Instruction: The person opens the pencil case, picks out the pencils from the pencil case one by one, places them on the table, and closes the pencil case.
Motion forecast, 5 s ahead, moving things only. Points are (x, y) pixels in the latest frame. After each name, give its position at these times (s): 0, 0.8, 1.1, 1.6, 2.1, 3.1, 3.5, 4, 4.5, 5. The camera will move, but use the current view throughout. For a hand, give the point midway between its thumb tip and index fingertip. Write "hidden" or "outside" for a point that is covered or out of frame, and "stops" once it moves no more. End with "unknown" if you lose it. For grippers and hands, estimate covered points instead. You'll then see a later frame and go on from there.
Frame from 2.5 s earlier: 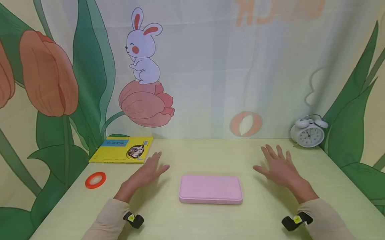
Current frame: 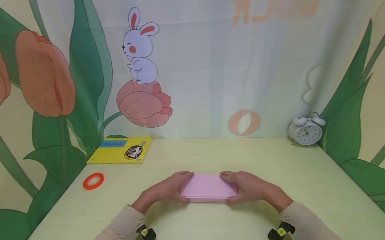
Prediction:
pink pencil case: (209, 187) (209, 187) (209, 188) (209, 187) (209, 180) (209, 178) stops
left hand: (192, 181) (192, 181) (192, 181) (188, 176) (186, 172) (186, 173) (187, 178) stops
right hand: (220, 182) (219, 183) (220, 181) (222, 174) (232, 154) (227, 172) (228, 174) (228, 173) (224, 166) (206, 176)

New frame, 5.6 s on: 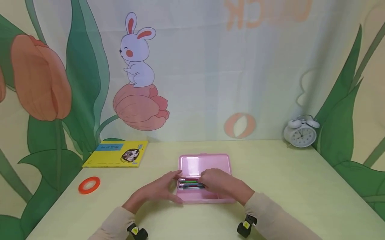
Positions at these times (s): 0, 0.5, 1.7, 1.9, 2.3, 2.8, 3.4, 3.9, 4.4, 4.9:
light blue pencil: hidden (207, 181) (256, 176) (262, 176) (262, 179) stops
right hand: (203, 180) (206, 178) (248, 174) (253, 173) (253, 176) (252, 176) (252, 175) (226, 174) (209, 174) (209, 174)

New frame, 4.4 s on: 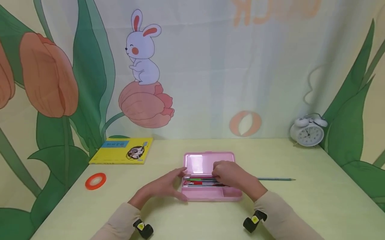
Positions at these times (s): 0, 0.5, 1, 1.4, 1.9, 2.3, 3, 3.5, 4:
red pencil: (209, 177) (209, 176) (217, 172) (224, 167) (248, 170) (265, 181) (270, 190) (270, 190) (269, 185)
right hand: (214, 173) (214, 172) (217, 169) (225, 167) (248, 169) (263, 179) (270, 185) (262, 183) (262, 179)

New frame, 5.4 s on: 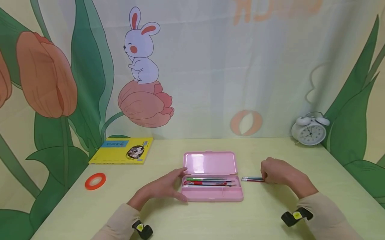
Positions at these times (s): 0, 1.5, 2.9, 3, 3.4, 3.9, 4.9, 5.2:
black pencil: hidden hidden (209, 184) (209, 184) (212, 181) (226, 179) (276, 188) (276, 192)
right hand: (260, 176) (250, 171) (204, 182) (206, 182) (211, 178) (223, 178) (267, 183) (267, 187)

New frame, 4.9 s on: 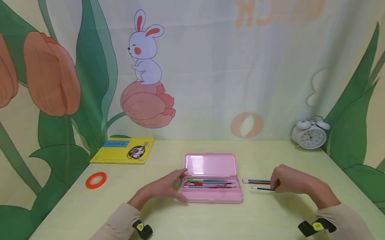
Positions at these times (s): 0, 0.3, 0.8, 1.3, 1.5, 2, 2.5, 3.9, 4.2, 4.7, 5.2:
black pencil: (276, 190) (276, 194) (278, 195) (273, 190) (271, 188) (268, 184) stops
right hand: (267, 185) (267, 189) (269, 190) (268, 185) (266, 183) (263, 181) (261, 181) (229, 176) (229, 177) (224, 176) (214, 175)

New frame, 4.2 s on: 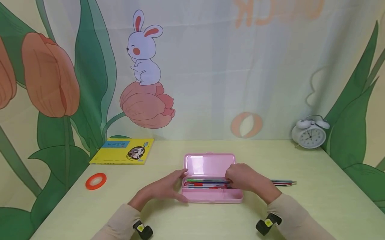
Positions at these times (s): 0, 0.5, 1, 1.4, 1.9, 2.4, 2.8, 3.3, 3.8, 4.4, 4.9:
dark blue striped pencil: (210, 182) (209, 180) (209, 180) (209, 180) (209, 180) (210, 179) (220, 177) (241, 179) (269, 187) (273, 195) (273, 194)
right hand: (228, 177) (224, 176) (213, 175) (204, 177) (205, 177) (207, 177) (217, 174) (235, 175) (261, 184) (265, 189) (263, 188)

